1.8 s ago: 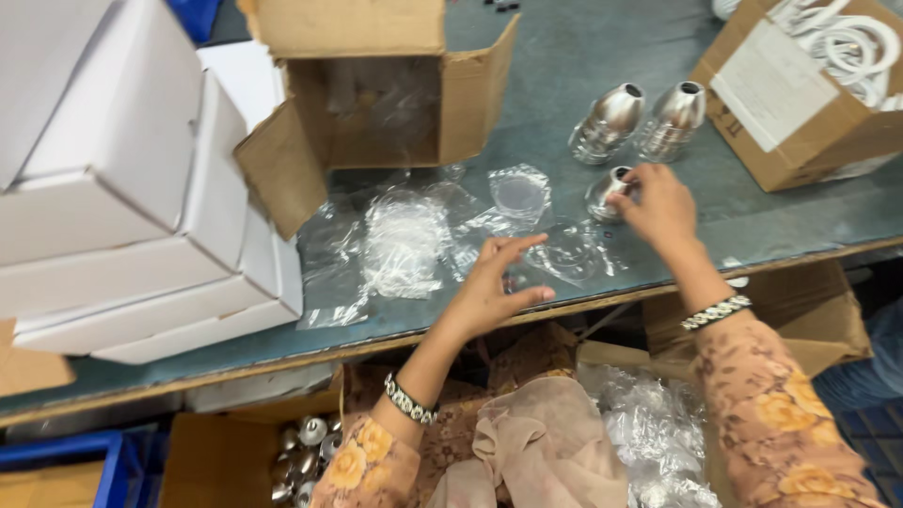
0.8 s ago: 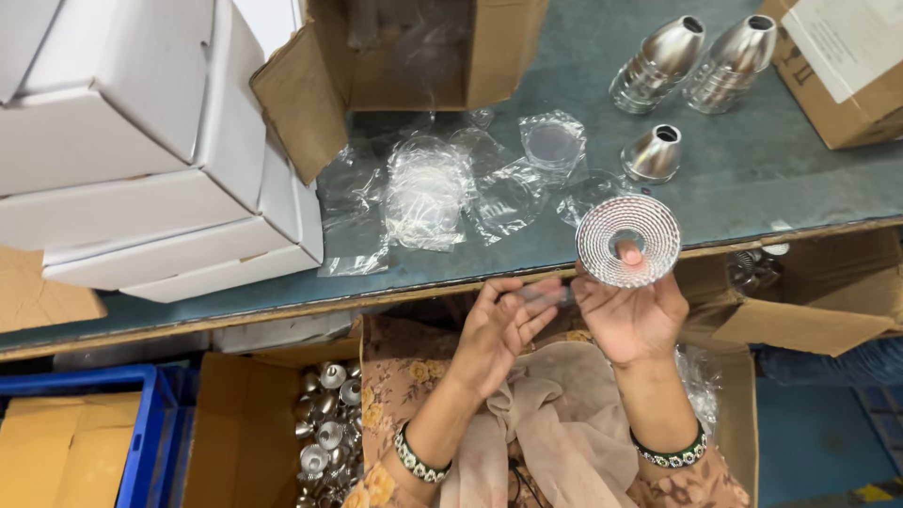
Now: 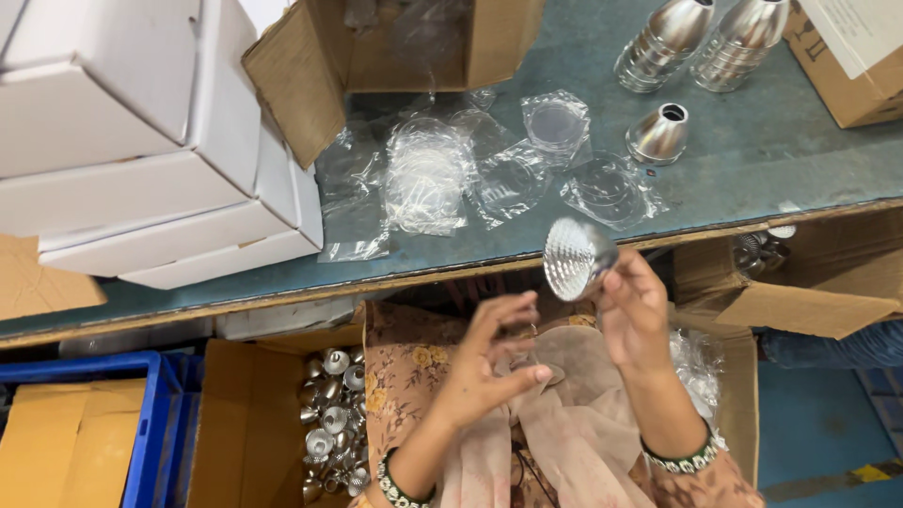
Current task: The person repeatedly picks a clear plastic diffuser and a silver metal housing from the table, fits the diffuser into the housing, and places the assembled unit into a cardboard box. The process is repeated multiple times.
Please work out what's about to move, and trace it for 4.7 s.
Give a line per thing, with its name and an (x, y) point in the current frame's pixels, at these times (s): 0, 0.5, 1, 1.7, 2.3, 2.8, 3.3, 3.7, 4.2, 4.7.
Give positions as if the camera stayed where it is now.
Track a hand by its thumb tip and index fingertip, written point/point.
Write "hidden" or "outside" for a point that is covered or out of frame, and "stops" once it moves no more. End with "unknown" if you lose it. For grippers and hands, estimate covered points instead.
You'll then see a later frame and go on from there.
silver cone housing: (578, 258) (569, 318) (560, 331) (559, 332) (571, 335) (563, 347) (560, 345) (551, 364) (554, 366) (567, 332)
clear plastic diffuser disc: (525, 340) (547, 326) (541, 336) (543, 339) (573, 346) (562, 362) (560, 361) (551, 376) (555, 380) (573, 336)
left hand: (549, 374)/(533, 295) (555, 384)/(544, 310) (554, 386)/(550, 322) (562, 385)/(553, 322) (573, 399)/(533, 309) (548, 373)/(549, 319) (555, 374)/(538, 324) (551, 373)/(551, 341) (554, 378)/(553, 351) (563, 378)/(536, 312)
right hand: (611, 275)/(608, 266) (587, 341)/(589, 335) (579, 337)/(583, 344) (583, 338)/(582, 344) (576, 349)/(564, 296) (553, 367)/(560, 337) (579, 357)/(581, 335) (562, 377)/(570, 343) (562, 383)/(573, 356) (590, 316)/(572, 305)

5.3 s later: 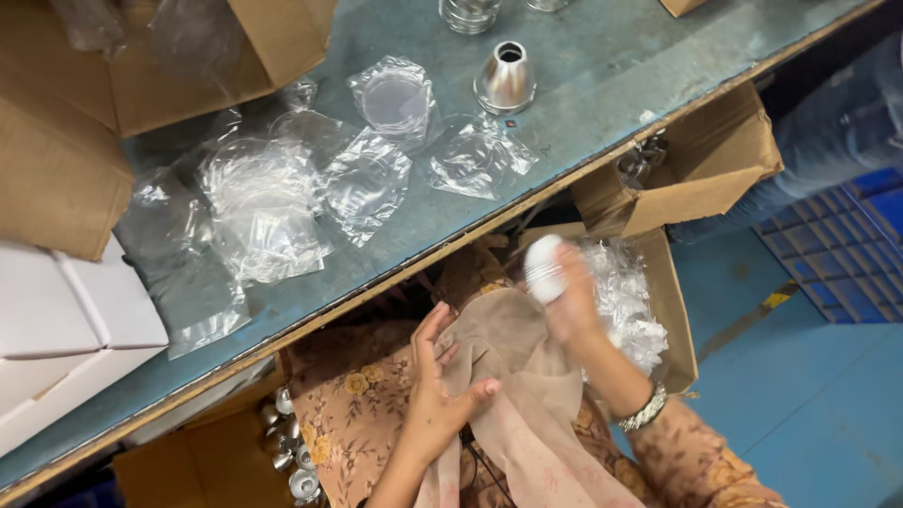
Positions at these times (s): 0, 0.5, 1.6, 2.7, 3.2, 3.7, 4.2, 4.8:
silver cone housing: (546, 268) (656, 163) hidden hidden hidden hidden hidden hidden
silver cone housing: (505, 79) (505, 79) (505, 79) (505, 79) (505, 79) (506, 69) (548, 91) (546, 99)
clear plastic diffuser disc: (543, 270) (651, 164) hidden hidden hidden hidden hidden hidden
left hand: (497, 381)/(441, 309) (493, 377)/(484, 351) (496, 372)/(485, 346) (443, 360)/(437, 351) (446, 356)/(444, 346) (447, 363)/(446, 348) (475, 186)/(484, 121) (473, 176)/(481, 108)
right hand: (562, 245)/(544, 242) (653, 148)/(682, 122) (473, 259)/(472, 265) (436, 358)/(429, 343) (496, 173)/(504, 174) (510, 95)/(538, 69) (571, 100)/(563, 111) (575, 104)/(557, 116)

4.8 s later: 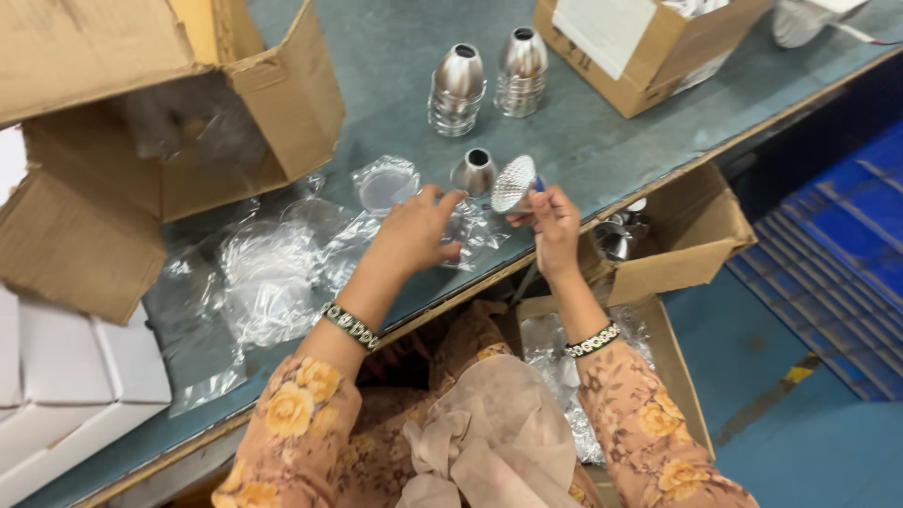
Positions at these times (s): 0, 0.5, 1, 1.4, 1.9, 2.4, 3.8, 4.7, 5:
silver cone housing: (516, 186) (524, 189) (480, 248) (489, 269) (470, 364) (467, 374) (460, 397) (414, 402) (434, 399)
clear plastic diffuser disc: (460, 226) (385, 238) (457, 368) (443, 393) (427, 394) (434, 398) (430, 420) (411, 405) (428, 403)
left hand: (458, 251)/(464, 194) (387, 243)/(370, 216) (485, 379)/(457, 342) (468, 422)/(442, 349) (441, 446)/(413, 375) (454, 455)/(422, 391) (452, 475)/(413, 394) (411, 415)/(383, 370) (423, 414)/(398, 375)
right hand: (541, 190)/(529, 200) (560, 200)/(533, 199) (516, 267)/(481, 268) (520, 298)/(501, 296) (475, 404)/(483, 372) (477, 396)/(476, 371) (472, 418)/(472, 363) (417, 402)/(396, 338) (418, 399)/(408, 378)

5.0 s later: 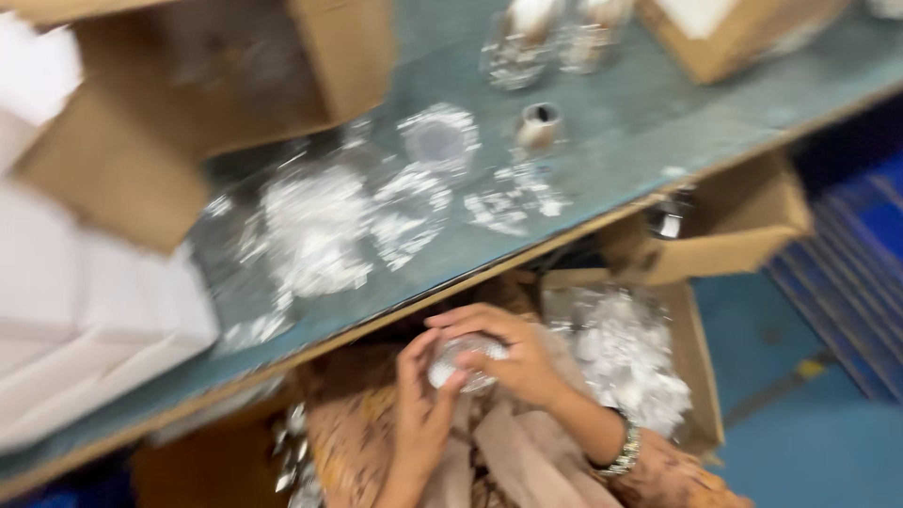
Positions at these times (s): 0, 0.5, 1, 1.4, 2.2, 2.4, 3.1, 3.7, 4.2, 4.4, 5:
silver cone housing: (467, 361) (487, 337) (484, 364) (481, 369) (673, 219) (666, 215) (660, 223) hidden hidden hidden hidden
silver cone housing: (538, 131) (538, 131) (538, 131) (538, 131) (538, 131) (538, 131) (538, 131) (538, 131) (538, 131) (538, 131) (582, 139)
clear plastic diffuser disc: (466, 365) (490, 344) (488, 371) (483, 377) (667, 220) (661, 218) hidden hidden hidden hidden hidden
left hand: (458, 375)/(434, 334) (486, 369)/(448, 327) (480, 376)/(469, 340) (469, 376)/(461, 348) (470, 374)/(464, 343) (454, 385)/(449, 355) (455, 361)/(443, 335) (465, 371)/(462, 346) (450, 386)/(448, 359) (445, 394)/(441, 367) (513, 223)/(505, 171)
right hand: (460, 361)/(450, 339) (500, 321)/(495, 308) (490, 364)/(486, 335) (479, 372)/(478, 344) (665, 227)/(694, 206) (653, 221)/(675, 199) (633, 210)/(643, 209) (686, 217)/(689, 211) (585, 194)/(574, 202) (532, 144)/(566, 105) (627, 128)/(598, 138)

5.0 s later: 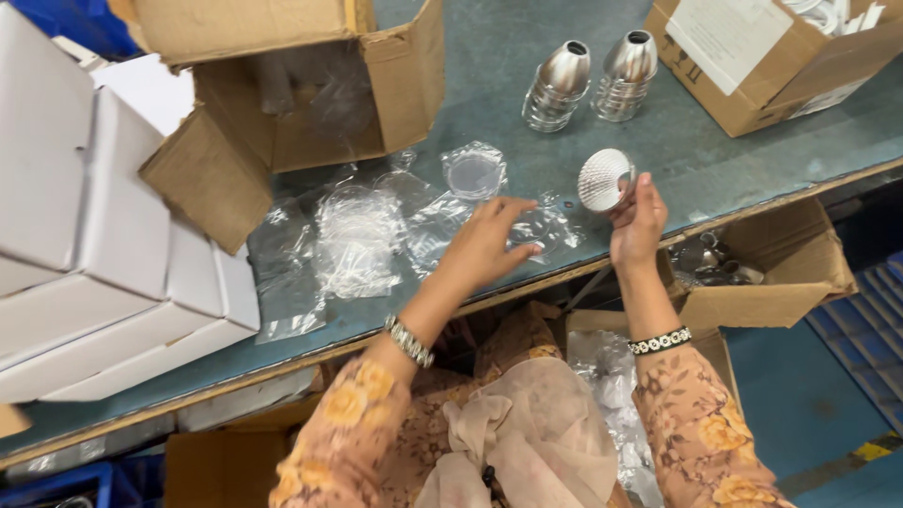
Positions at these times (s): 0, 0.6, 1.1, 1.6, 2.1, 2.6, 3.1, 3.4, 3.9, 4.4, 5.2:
silver cone housing: (608, 181) (610, 186) (602, 184) (517, 330) (496, 356) (497, 360) (495, 363) (495, 366) (493, 371) stops
clear plastic diffuser disc: hidden (542, 223) (524, 220) (460, 346) (479, 365) (478, 368) (477, 370) (477, 373) (476, 379) stops
left hand: (536, 252)/(532, 204) (542, 246)/(541, 195) (540, 248)/(533, 186) (480, 385)/(463, 314) (487, 410)/(468, 341) (490, 413)/(473, 343) (489, 415)/(471, 344) (490, 418)/(472, 346) (493, 428)/(472, 359) stops
right hand: (652, 172)/(624, 181) (658, 176)/(632, 195) (639, 173)/(618, 181) (551, 334)/(527, 325) (525, 359)/(531, 368) (519, 373)/(539, 377) (516, 378)/(526, 379) (515, 381)/(524, 380) (514, 380)/(529, 387) (511, 387)/(527, 389) (512, 390)/(522, 392)

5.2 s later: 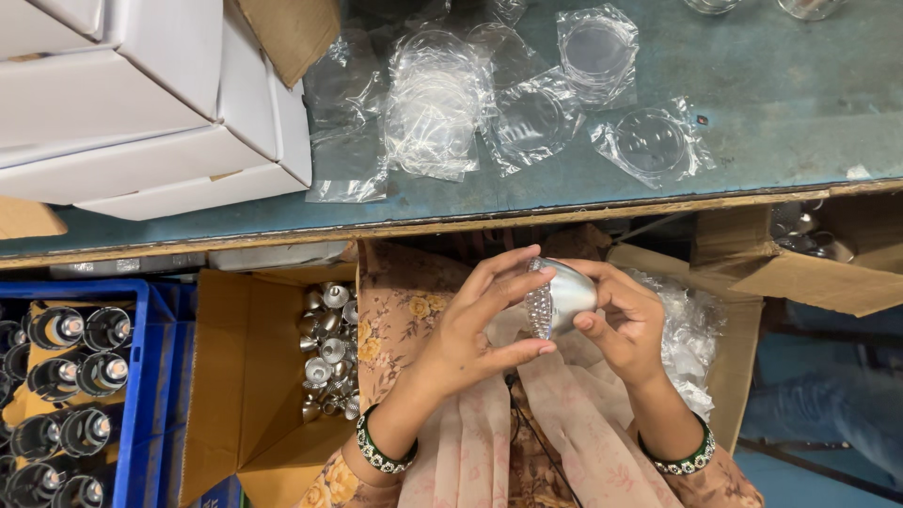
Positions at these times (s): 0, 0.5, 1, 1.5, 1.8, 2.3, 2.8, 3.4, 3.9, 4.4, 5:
silver cone housing: (560, 296) (551, 293) (570, 305) (565, 310) (586, 294) (561, 309) (557, 313) (520, 284) (810, 271) (814, 229) hidden
clear plastic diffuser disc: (539, 301) (550, 301) (568, 322) (564, 327) (588, 305) (559, 320) (556, 329) (519, 292) (817, 273) hidden hidden
left hand: (550, 352)/(550, 274) (562, 331)/(579, 289) (556, 336)/(552, 277) (549, 330)/(561, 275) (572, 329)/(556, 270) (552, 319)/(562, 284) (552, 325)/(559, 293) (509, 287)/(506, 255) (511, 280)/(518, 259) (527, 291)/(531, 277) (562, 308)/(571, 290)
right hand: (579, 318)/(583, 320) (546, 316)/(557, 253) (578, 333)/(577, 286) (562, 333)/(574, 319) (629, 285)/(617, 269) (574, 317)/(584, 295) (572, 322)/(582, 303) (534, 302)/(539, 255) (822, 280)/(806, 264) (781, 204)/(809, 194) (840, 138)/(893, 129)

